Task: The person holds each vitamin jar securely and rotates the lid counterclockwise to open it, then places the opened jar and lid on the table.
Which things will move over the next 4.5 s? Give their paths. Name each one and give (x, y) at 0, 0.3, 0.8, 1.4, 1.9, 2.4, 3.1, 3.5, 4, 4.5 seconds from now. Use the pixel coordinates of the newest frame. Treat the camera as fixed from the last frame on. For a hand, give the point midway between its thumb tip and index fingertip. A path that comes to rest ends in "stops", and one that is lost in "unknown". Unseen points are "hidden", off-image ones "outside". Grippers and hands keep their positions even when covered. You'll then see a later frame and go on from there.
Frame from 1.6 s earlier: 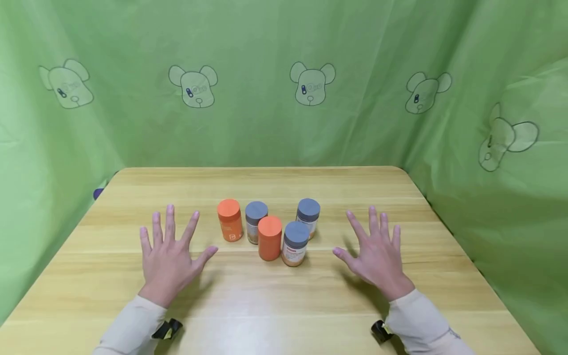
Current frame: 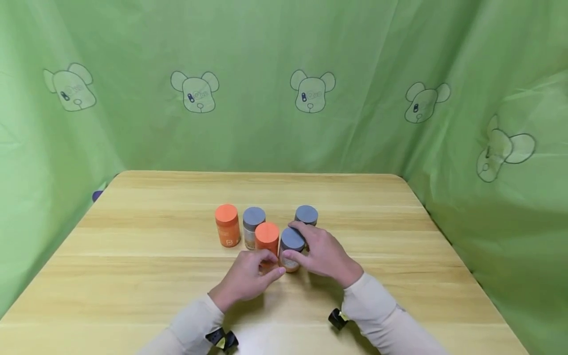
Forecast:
orange vitamin jar: (267, 243) (267, 238) (268, 231) stops
left hand: (296, 265) (295, 258) (299, 254) (303, 254) (309, 255) (304, 261) stops

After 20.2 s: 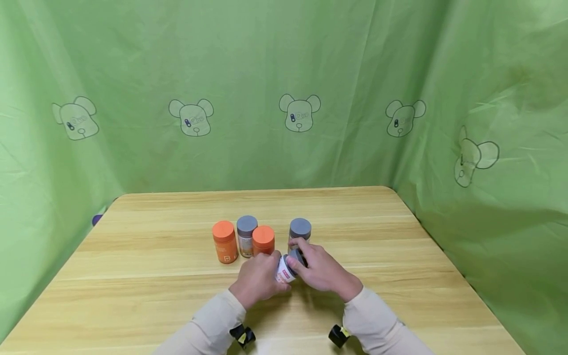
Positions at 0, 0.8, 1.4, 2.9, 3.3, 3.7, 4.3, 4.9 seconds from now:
gray lid with orange and white interior: (296, 257) (298, 259) (298, 258) (301, 257) (305, 256) (320, 255) (327, 250) (331, 240)
left hand: (298, 275) (298, 275) (299, 275) (298, 276) (297, 276) (298, 273) (299, 265) (297, 260)
right hand: (300, 250) (303, 254) (302, 249) (304, 252) (311, 251) (327, 254) (343, 254) (347, 246)

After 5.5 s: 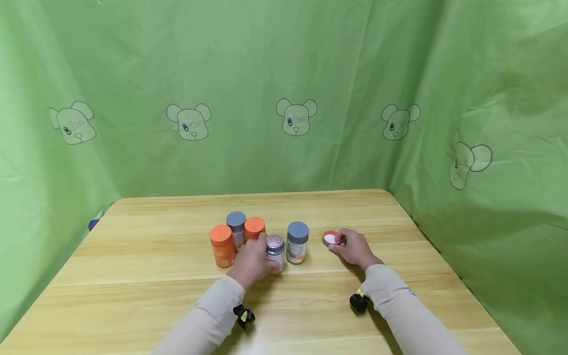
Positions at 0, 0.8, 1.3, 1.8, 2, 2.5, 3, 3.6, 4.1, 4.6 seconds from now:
gray-lidded vitamin jar: (297, 243) (297, 242) (303, 247) (301, 257) (298, 262) (295, 263) (294, 267) stops
left hand: (288, 252) (294, 259) (303, 262) (303, 259) (305, 261) (308, 268) (302, 272) stops
right hand: (346, 243) (308, 230) (312, 235) (310, 251) stops

